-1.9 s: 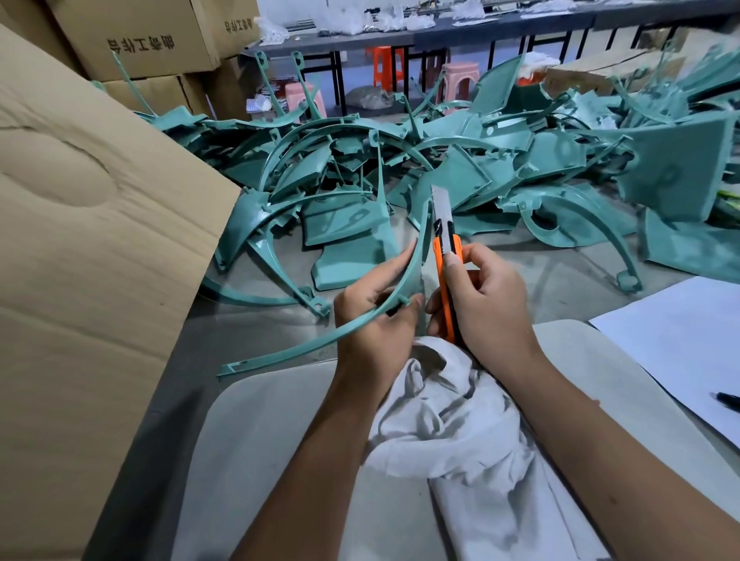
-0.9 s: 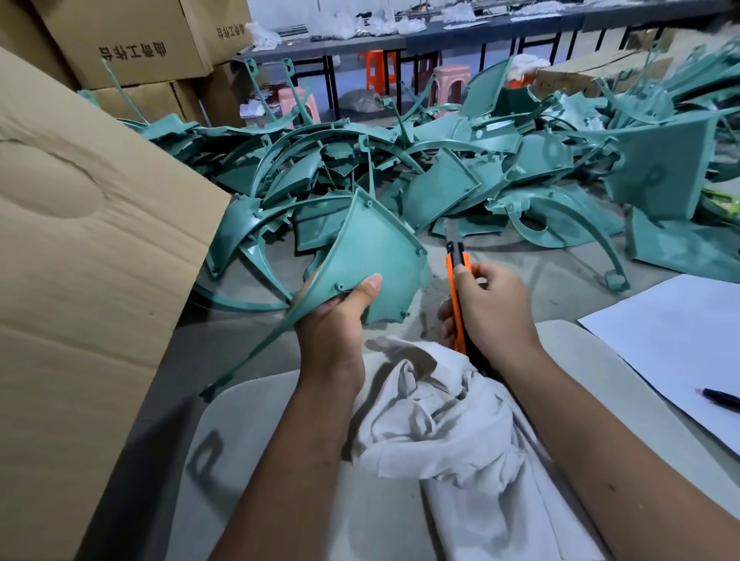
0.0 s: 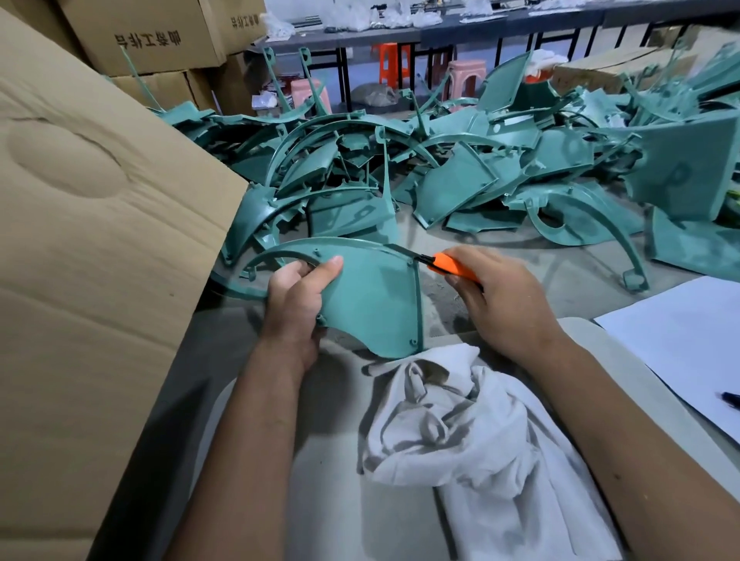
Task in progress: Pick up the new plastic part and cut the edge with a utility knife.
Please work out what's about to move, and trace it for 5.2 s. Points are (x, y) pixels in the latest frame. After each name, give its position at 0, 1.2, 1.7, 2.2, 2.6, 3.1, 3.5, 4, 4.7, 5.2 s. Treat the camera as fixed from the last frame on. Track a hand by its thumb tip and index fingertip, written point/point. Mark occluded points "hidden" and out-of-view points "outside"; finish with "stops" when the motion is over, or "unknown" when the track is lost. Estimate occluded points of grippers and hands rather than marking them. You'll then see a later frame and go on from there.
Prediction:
teal plastic part with curved arm: (358, 289) (346, 215) (346, 208) (365, 208) (373, 208) (397, 234) (522, 212) (419, 261) (393, 259) (390, 253)
orange and black utility knife: (453, 266) (446, 256) (452, 253) (461, 245) (470, 246) (494, 259) (613, 244) (516, 256) (507, 313) (502, 312)
left hand: (339, 263)/(342, 265) (313, 212)/(308, 228) (314, 208)/(302, 226) (338, 220)/(330, 226) (340, 220)/(334, 229) (381, 228)/(378, 234) (398, 249)/(405, 261) (410, 258)/(397, 233) (386, 260)/(367, 240) (371, 253)/(362, 232)
right hand: (450, 273)/(441, 260) (439, 256)/(452, 278) (449, 250)/(459, 274) (463, 246)/(466, 269) (469, 245)/(474, 266) (454, 253)/(475, 244) (594, 195)/(590, 234) (490, 224)/(492, 251) (477, 279)/(467, 295) (478, 273)/(472, 289)

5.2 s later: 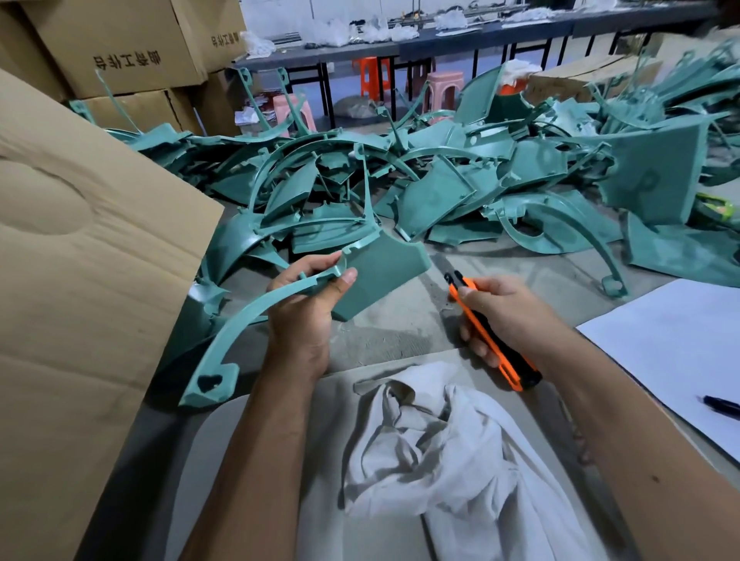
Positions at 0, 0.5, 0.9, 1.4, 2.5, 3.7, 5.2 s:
teal plastic part with curved arm: (370, 272) (364, 279) (372, 287) (373, 282) (373, 270) (385, 278) (395, 284)
orange and black utility knife: (486, 324) (465, 311) (462, 300) (448, 294) (450, 280) (452, 261) (445, 270)
left hand: (352, 273)/(341, 253) (369, 278)/(373, 261) (378, 289)/(376, 273) (373, 284)/(374, 267) (362, 275)/(363, 257) (372, 277)/(365, 257) (392, 287)/(380, 269)
right hand: (460, 287)/(455, 302) (445, 280)/(430, 283) (453, 274)/(429, 264) (445, 274)/(425, 265) (449, 273)/(435, 258) (450, 257)/(444, 240) (444, 266)/(444, 257)

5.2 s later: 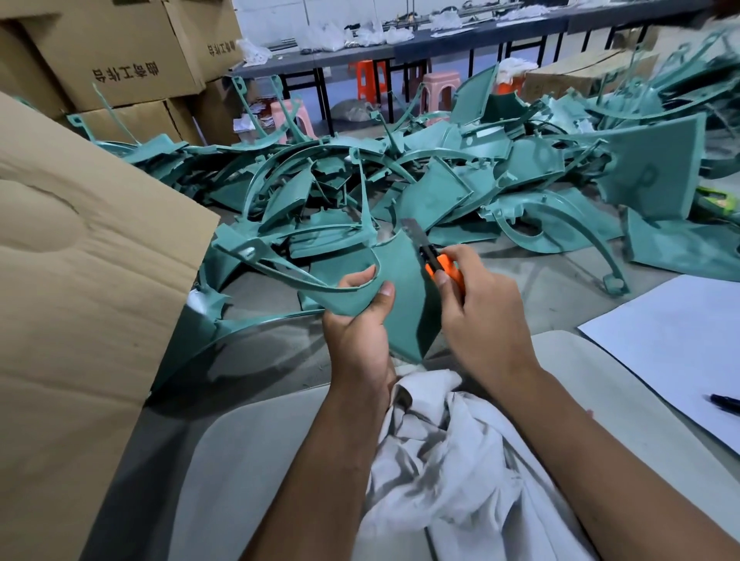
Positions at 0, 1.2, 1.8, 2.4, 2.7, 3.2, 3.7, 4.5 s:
teal plastic part with curved arm: (393, 289) (385, 289) (385, 287) (390, 297) (395, 296) (387, 302) (383, 306) (386, 297)
orange and black utility knife: (443, 273) (430, 281) (432, 278) (445, 269) (449, 269) (433, 281) (423, 295) (430, 293)
left hand: (390, 292)/(377, 274) (394, 288)/(379, 270) (391, 286)/(376, 266) (395, 294)/(383, 278) (391, 297)/(379, 279) (385, 297)/(374, 281) (400, 303)/(390, 307) (405, 316)/(408, 311)
right hand: (442, 269)/(441, 260) (430, 277)/(423, 266) (424, 276)/(420, 260) (446, 271)/(431, 248) (446, 270)/(435, 246) (435, 282)/(418, 261) (420, 297)/(406, 277) (425, 296)/(420, 286)

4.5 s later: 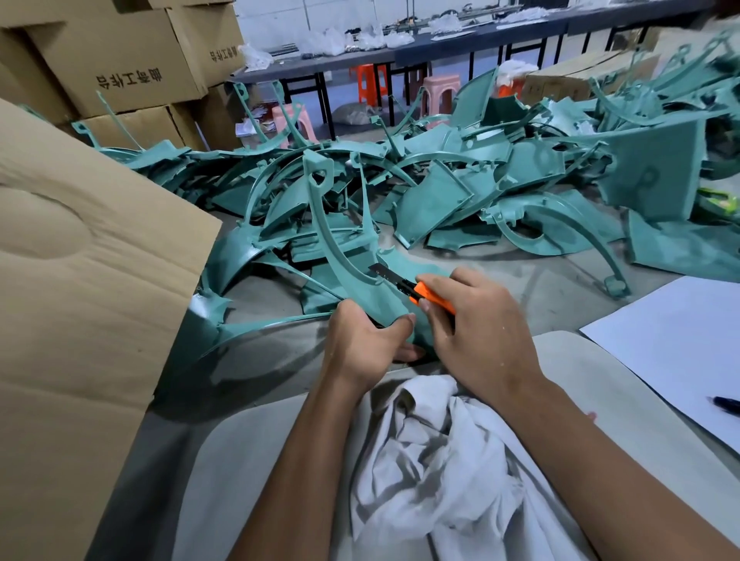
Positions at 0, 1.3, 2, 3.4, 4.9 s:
teal plastic part with curved arm: (387, 301) (378, 299) (382, 297) (415, 291) (389, 293)
orange and black utility knife: (431, 296) (421, 298) (413, 297) (446, 276) (430, 300)
left hand: (407, 319)/(410, 314) (399, 313)/(400, 311) (398, 313)/(395, 321) (403, 283)/(392, 309) (370, 304)/(378, 301)
right hand: (427, 299)/(421, 290) (416, 298)/(413, 292) (414, 295)/(410, 285) (450, 266)/(454, 288) (436, 272)/(445, 326)

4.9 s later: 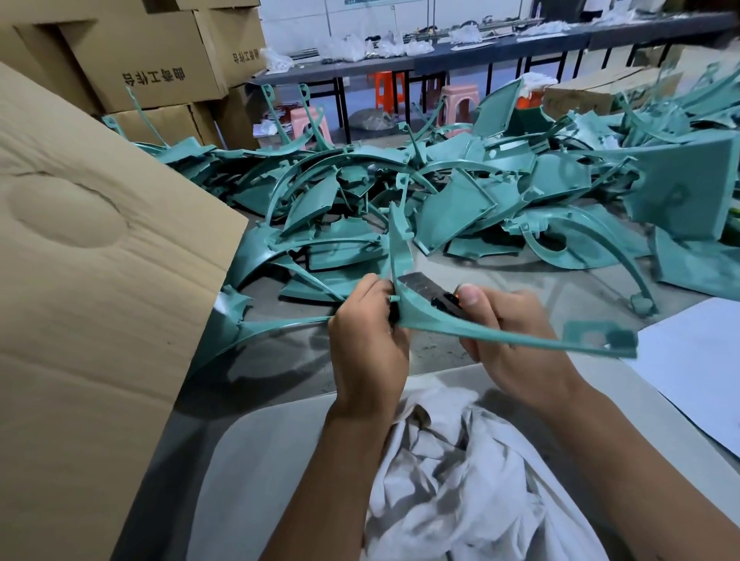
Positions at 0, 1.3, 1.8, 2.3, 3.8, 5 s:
teal plastic part with curved arm: (410, 298) (358, 257) (357, 253) (355, 248) (358, 241) (385, 338)
orange and black utility knife: (457, 308) (414, 362) (396, 328) (400, 331) (392, 347) (521, 303)
left hand: (391, 309)/(400, 307) (363, 284)/(364, 281) unknown
right hand: (465, 280)/(469, 336) (408, 321)/(441, 379) (397, 318)/(404, 345) (389, 324)/(405, 344) (374, 339)/(395, 364) (501, 248)/(491, 279)

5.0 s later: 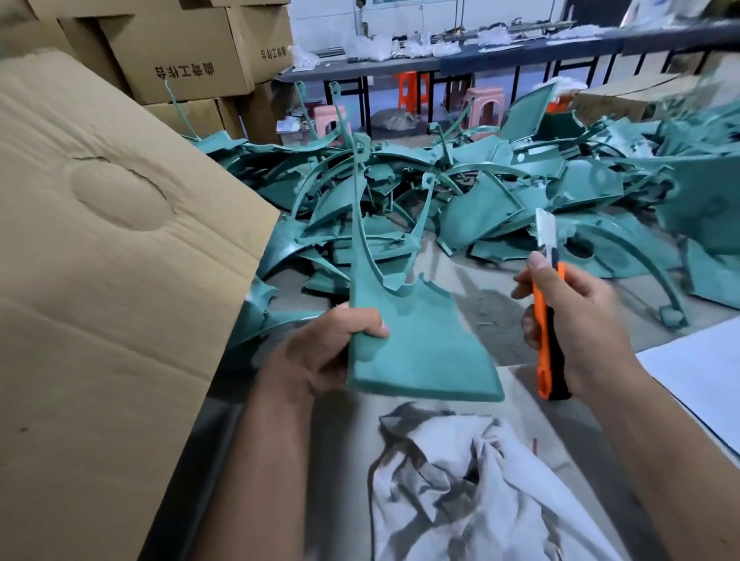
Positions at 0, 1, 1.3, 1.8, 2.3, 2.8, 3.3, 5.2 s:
teal plastic part with curved arm: (410, 333) (391, 347) (388, 349) (376, 346) (373, 347) (374, 350) (378, 346) (351, 301)
orange and black utility knife: (550, 307) (511, 303) (480, 331) (476, 332) (491, 323) (528, 307) (488, 327) (537, 311)
left hand: (387, 333)/(418, 321) (368, 331)/(402, 315) (364, 324)/(396, 321) (348, 318)/(385, 321) (348, 318)/(378, 322) (348, 319)/(379, 322) (349, 316)/(377, 318) (310, 286)/(333, 274)
right hand: (533, 251)/(520, 281) (498, 301)/(504, 314) (463, 325)/(471, 322) (465, 329)/(472, 328) (486, 319)/(495, 322) (533, 306)/(539, 306) (484, 326)/(489, 322) (526, 303)/(537, 302)

